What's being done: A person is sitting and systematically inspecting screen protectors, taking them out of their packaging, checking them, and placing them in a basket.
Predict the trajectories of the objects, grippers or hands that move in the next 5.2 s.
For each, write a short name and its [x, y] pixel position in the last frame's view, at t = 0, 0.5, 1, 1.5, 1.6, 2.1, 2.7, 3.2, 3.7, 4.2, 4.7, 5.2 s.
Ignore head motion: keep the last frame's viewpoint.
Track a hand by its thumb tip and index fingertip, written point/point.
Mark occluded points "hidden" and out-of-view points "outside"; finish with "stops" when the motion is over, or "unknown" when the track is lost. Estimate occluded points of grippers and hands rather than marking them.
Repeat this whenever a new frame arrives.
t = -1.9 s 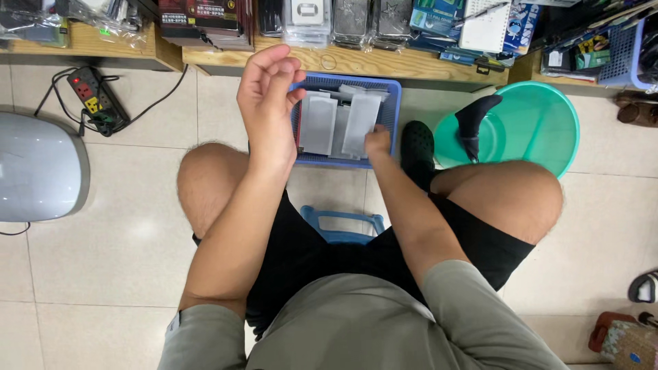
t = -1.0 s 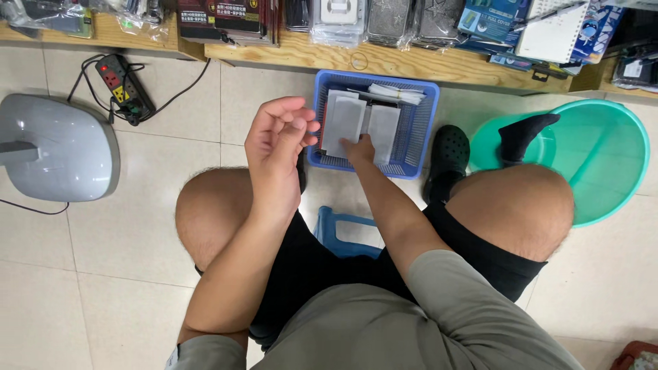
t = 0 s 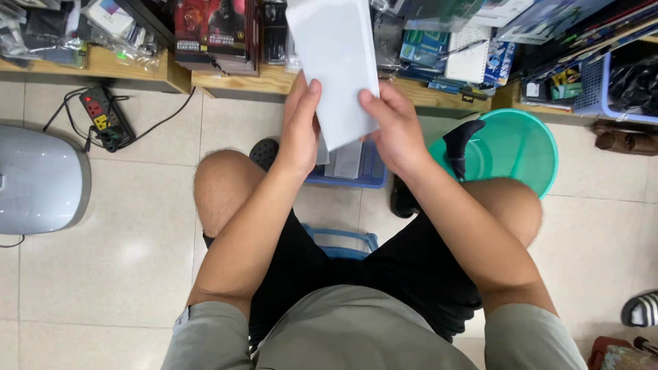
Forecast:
white paper sleeve: [335, 67] [377, 72] [398, 77] [403, 70] [399, 72] [452, 161] [467, 184] [442, 172] [417, 164] [424, 129] [418, 114] [375, 103]
black screen protector with eagle logo: hidden hidden [357, 94] [350, 77] [347, 77] [427, 148] [514, 83] [427, 121] [395, 152] [383, 149] [377, 147] [353, 124]
left hand: [320, 83]/[329, 63] [312, 64]/[380, 60] [316, 77]/[397, 91] [315, 79]/[388, 86] [311, 79]/[381, 81] [376, 137]/[437, 162] [394, 157]/[446, 203] [375, 128]/[439, 152] [370, 117]/[429, 136] [356, 112]/[414, 121] [351, 116]/[393, 114] [320, 88]/[374, 91]
right hand: [362, 93]/[357, 96] [353, 153]/[353, 160] [357, 160]/[356, 154] [354, 165]/[354, 161] [354, 165]/[354, 162] [489, 135]/[428, 65] [605, 53]/[558, 17] [499, 73]/[447, 40] [452, 98]/[398, 77] [486, 108]/[423, 72] [415, 156]/[405, 94] [360, 208]/[344, 164]

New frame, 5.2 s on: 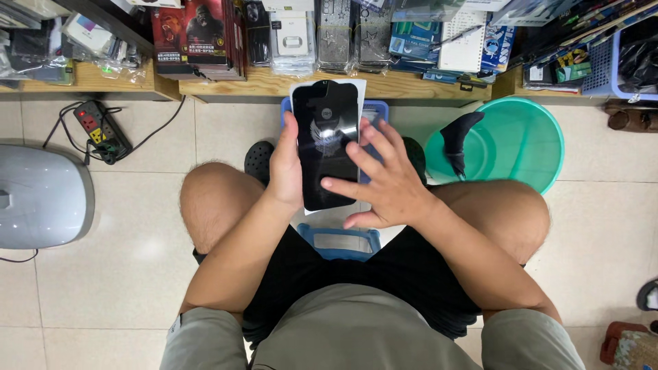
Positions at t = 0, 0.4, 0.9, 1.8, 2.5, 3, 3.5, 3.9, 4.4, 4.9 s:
white paper sleeve: [329, 146] [318, 135] [357, 159] [308, 126] [326, 136] [349, 159] [359, 165] [353, 160] [345, 162] [337, 156]
black screen protector with eagle logo: [328, 146] [319, 136] [358, 161] [306, 127] [322, 137] [354, 161] [361, 169] [358, 164] [356, 165] [349, 168]
left hand: [290, 112]/[349, 108] [275, 105]/[348, 107] [335, 138]/[383, 128] [258, 100]/[331, 90] [276, 108]/[358, 113] [327, 132]/[384, 135] [342, 143]/[379, 128] [339, 137]/[382, 124] [354, 138]/[372, 112] [329, 119]/[357, 121]
right hand: [342, 229]/[323, 186] [353, 243]/[322, 206] [366, 176]/[366, 112] [328, 242]/[303, 202] [367, 217]/[339, 168] [388, 170]/[388, 106] [368, 183]/[362, 116] [366, 175]/[368, 108] [364, 188]/[351, 124] [351, 189]/[336, 128]

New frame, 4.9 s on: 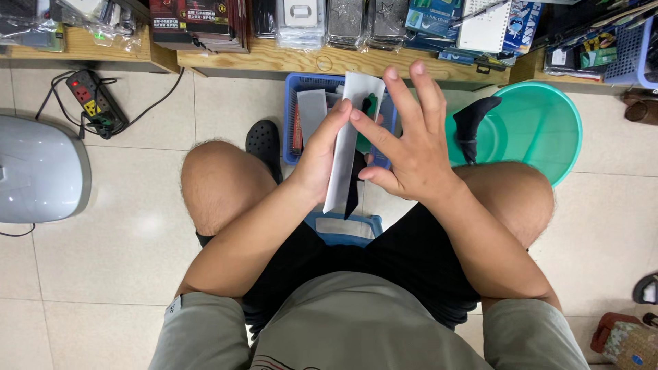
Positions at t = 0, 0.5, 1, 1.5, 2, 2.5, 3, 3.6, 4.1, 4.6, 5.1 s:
white paper sleeve: [349, 142] [344, 143] [344, 143] [330, 108] [351, 124] [316, 98] [287, 87] [320, 92] [334, 93] [355, 119] [331, 113]
black screen protector with eagle logo: [361, 155] [358, 163] [358, 166] [333, 131] [347, 146] [320, 124] [292, 111] [333, 115] [377, 88] [421, 61] [490, 69]
left hand: [343, 101]/[371, 104] [353, 111]/[370, 116] [359, 115]/[382, 103] [298, 71]/[357, 81] [314, 85]/[372, 88] [269, 71]/[349, 67] [232, 55]/[316, 43] [280, 86]/[346, 62] [271, 71]/[288, 26] [332, 89]/[299, 36] [309, 82]/[287, 50]
right hand: [365, 179]/[350, 112] [360, 190]/[343, 121] [361, 196]/[342, 132] [331, 244]/[304, 195] [351, 185]/[345, 113] [327, 240]/[302, 189] [345, 234]/[315, 188] [331, 186]/[360, 108] [365, 147]/[399, 70] [417, 117]/[427, 50] [530, 112]/[431, 94]

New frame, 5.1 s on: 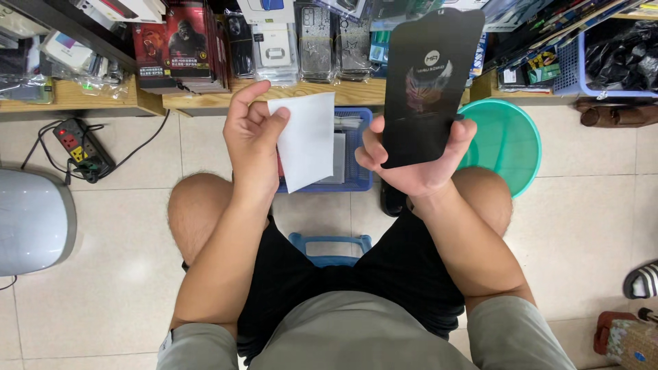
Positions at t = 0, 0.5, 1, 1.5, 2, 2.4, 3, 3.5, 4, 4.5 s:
white paper sleeve: [305, 139] [310, 140] [319, 120] [327, 127] [338, 133] [344, 171] [341, 174] [332, 173] [323, 128] [337, 155]
black screen protector with eagle logo: [429, 89] [414, 75] [440, 76] [415, 85] [402, 94] [398, 95] [348, 149] hidden hidden hidden
left hand: [283, 113]/[262, 87] [306, 118]/[285, 93] [317, 125]/[301, 112] [331, 134]/[333, 135] [339, 135]/[343, 134] [347, 145]/[335, 124] [345, 143]/[330, 120] [340, 138]/[324, 118] [280, 108]/[257, 88] [308, 362]/[338, 366]
right hand: [467, 121]/[384, 113] [464, 94]/[373, 97] [452, 104]/[415, 62] [402, 111]/[408, 69] [362, 124]/[425, 75] [460, 90]/[486, 37] [399, 100]/[374, 98] [350, 126]/[342, 138] [332, 134]/[325, 126] [343, 149]/[350, 143]

